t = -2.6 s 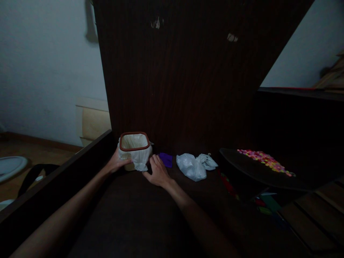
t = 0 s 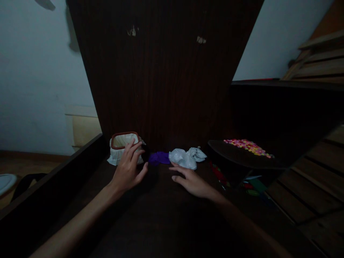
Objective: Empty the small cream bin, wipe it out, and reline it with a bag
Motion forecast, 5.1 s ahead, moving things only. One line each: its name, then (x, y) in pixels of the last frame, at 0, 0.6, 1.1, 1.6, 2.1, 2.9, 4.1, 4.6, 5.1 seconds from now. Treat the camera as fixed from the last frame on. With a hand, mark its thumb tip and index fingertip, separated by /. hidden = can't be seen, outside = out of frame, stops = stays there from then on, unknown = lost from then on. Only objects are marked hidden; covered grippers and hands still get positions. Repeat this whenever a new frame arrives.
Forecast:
white plastic liner bag: (123, 148) (123, 148) (123, 148) (123, 148) (123, 148) (123, 148) (123, 148) (123, 148) (130, 150)
left hand: (146, 163)/(147, 153) (156, 201)/(161, 183) (157, 201)/(162, 182) unknown
right hand: (171, 177)/(166, 169) (165, 207)/(163, 185) (168, 196)/(164, 182) (168, 199)/(165, 184) unknown

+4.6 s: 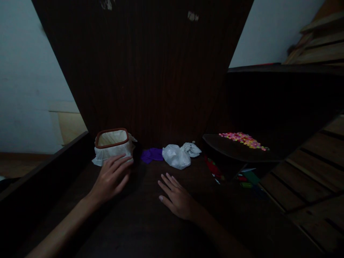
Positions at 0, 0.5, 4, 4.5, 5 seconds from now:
small cream bin: (113, 148) (114, 150) hidden (160, 187) (160, 187)
brown bin rim ring: (112, 138) (112, 138) (111, 164) (108, 194) (109, 201)
white plastic liner bag: (113, 147) (118, 149) (159, 192) (163, 192) (170, 183)
left hand: (127, 172)/(135, 163) (116, 149)/(118, 146) (114, 180)/(113, 181) (108, 211)/(110, 210) (107, 226)/(108, 220)

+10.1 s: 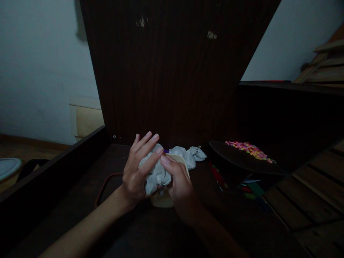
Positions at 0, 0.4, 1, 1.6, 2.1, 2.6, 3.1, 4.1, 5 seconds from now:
white plastic liner bag: (154, 171) (129, 149) (132, 148) (131, 149) (130, 147) stops
knotted white trash bag: (188, 156) (188, 156) (188, 156) (188, 156) (188, 156) (188, 156) (188, 156) (184, 157) (172, 154)
left hand: (167, 185)/(164, 153) (128, 144)/(128, 148) (131, 143)/(127, 139) (135, 153)/(136, 149) (136, 151)/(139, 145) (163, 160)/(162, 157) (153, 163)/(157, 158) (162, 167)/(165, 155) (156, 172)/(160, 167)
right hand: (160, 157)/(151, 154) (185, 157)/(164, 162) (208, 154)/(192, 162) (210, 149)/(198, 156) (214, 154)/(203, 162) (236, 167)/(221, 176) (205, 157)/(200, 161) (190, 151)/(191, 151) (189, 139)/(190, 134)

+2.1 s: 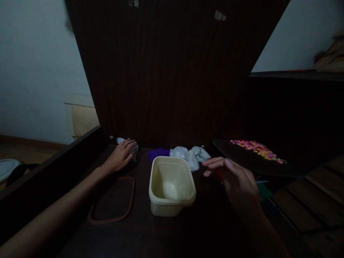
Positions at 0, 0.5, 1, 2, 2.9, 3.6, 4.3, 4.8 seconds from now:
knotted white trash bag: (189, 156) (189, 156) (189, 156) (187, 157) (180, 168) (178, 162) (171, 175) (171, 178)
left hand: (134, 153)/(138, 146) (164, 162)/(163, 159) (153, 165)/(157, 159) (162, 174)/(166, 159) (156, 180)/(161, 174) (162, 179)/(165, 168) (164, 176)/(163, 168) (164, 171)/(166, 167)
right hand: (224, 160)/(210, 169) (252, 177)/(234, 187) (211, 160)/(205, 164) (193, 152)/(194, 151) (194, 143)/(195, 136) (185, 150)/(182, 143) (172, 163)/(167, 165) (172, 170)/(167, 168)

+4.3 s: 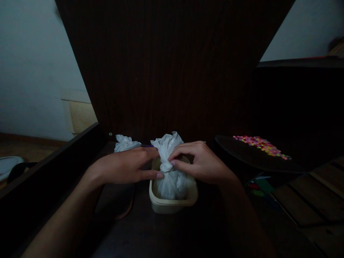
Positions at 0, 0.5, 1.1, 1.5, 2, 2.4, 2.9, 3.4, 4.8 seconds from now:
left hand: (164, 176)/(163, 166) (165, 170)/(166, 166) (165, 168)/(170, 165) (167, 165)/(169, 163) (171, 165)/(168, 164) (171, 164)/(168, 164) (168, 160)/(165, 161) (164, 155)/(164, 157) (166, 155)/(166, 157)
right hand: (172, 162)/(168, 164) (173, 169)/(168, 167) (178, 164)/(179, 163) (177, 163)/(178, 161) (175, 164)/(176, 161) (176, 164)/(180, 160) (172, 165)/(170, 156) (171, 160)/(168, 158) (176, 162)/(178, 160)

